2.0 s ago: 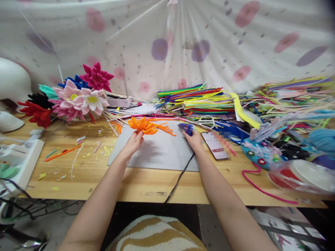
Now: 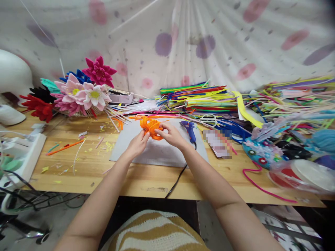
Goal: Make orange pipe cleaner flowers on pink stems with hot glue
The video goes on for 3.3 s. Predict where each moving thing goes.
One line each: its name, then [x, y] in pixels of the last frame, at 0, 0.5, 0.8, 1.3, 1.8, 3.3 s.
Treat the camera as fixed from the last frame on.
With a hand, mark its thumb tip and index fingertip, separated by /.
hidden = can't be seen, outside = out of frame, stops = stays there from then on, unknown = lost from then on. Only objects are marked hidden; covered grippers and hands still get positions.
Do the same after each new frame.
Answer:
orange pipe cleaner flower on pink stem: [151, 128] [151, 128] [149, 124] [146, 122] [148, 122] [152, 122]
left hand: [150, 133]/[151, 134] [150, 129]/[151, 135] [146, 126]/[149, 133] [146, 126]/[148, 131] [147, 124]/[147, 132] [152, 128]/[150, 136]
right hand: [155, 130]/[159, 133] [161, 124]/[162, 123] [158, 123]/[158, 121] [152, 124]/[154, 126] [150, 126]/[160, 114] [149, 128]/[148, 128]

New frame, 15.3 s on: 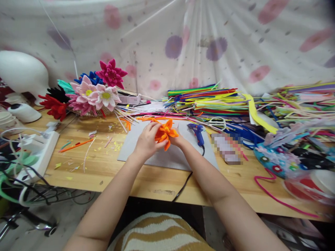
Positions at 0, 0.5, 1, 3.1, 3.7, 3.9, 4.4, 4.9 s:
left hand: [166, 140]/[165, 125] [165, 139]/[164, 127] [164, 135]/[166, 134] [164, 143]/[159, 115] [159, 137]/[158, 130] [162, 139]/[159, 124] [170, 149]/[170, 115] [163, 136]/[162, 132]

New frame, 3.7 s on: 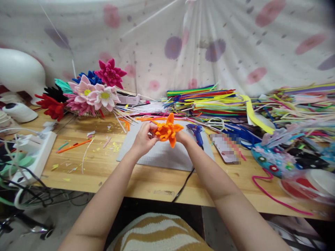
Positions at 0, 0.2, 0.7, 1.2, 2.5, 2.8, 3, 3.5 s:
orange pipe cleaner flower on pink stem: [168, 130] [168, 129] [166, 134] [163, 135] [166, 129] [178, 114] [178, 110] [175, 117]
bunch of short orange pipe cleaner pieces: hidden hidden hidden hidden hidden [142, 131] [143, 124] [143, 124]
left hand: [159, 138]/[157, 130] [162, 140]/[159, 124] [170, 149]/[170, 116] [163, 136]/[161, 133] [151, 132]/[148, 125] [167, 135]/[166, 129] [163, 130]/[163, 134] [162, 135]/[163, 139]
right hand: [162, 133]/[165, 135] [163, 131]/[164, 133] [161, 133]/[159, 133] [160, 138]/[159, 135] [162, 128]/[157, 124] [164, 117]/[165, 121] [169, 110]/[169, 116] [167, 116]/[170, 121]

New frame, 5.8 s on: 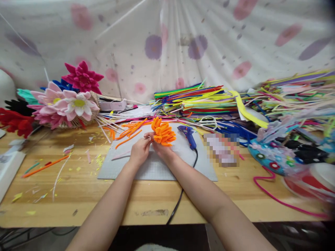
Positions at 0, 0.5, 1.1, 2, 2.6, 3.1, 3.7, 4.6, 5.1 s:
orange pipe cleaner flower on pink stem: [162, 132] [160, 130] [151, 124] [141, 129] [139, 128] [131, 127] [138, 127] [135, 128] [132, 129]
white-handled scissors: [205, 123] [205, 123] [205, 123] [205, 123] [205, 123] [205, 123] [204, 123] [222, 110] [154, 133]
left hand: [149, 142]/[154, 141] [148, 142]/[153, 141] [150, 137]/[150, 142] [147, 135]/[152, 137] [145, 134]/[146, 135] [139, 131]/[140, 132] [146, 134]/[147, 133] [143, 133]/[145, 131] [139, 134]/[141, 132]

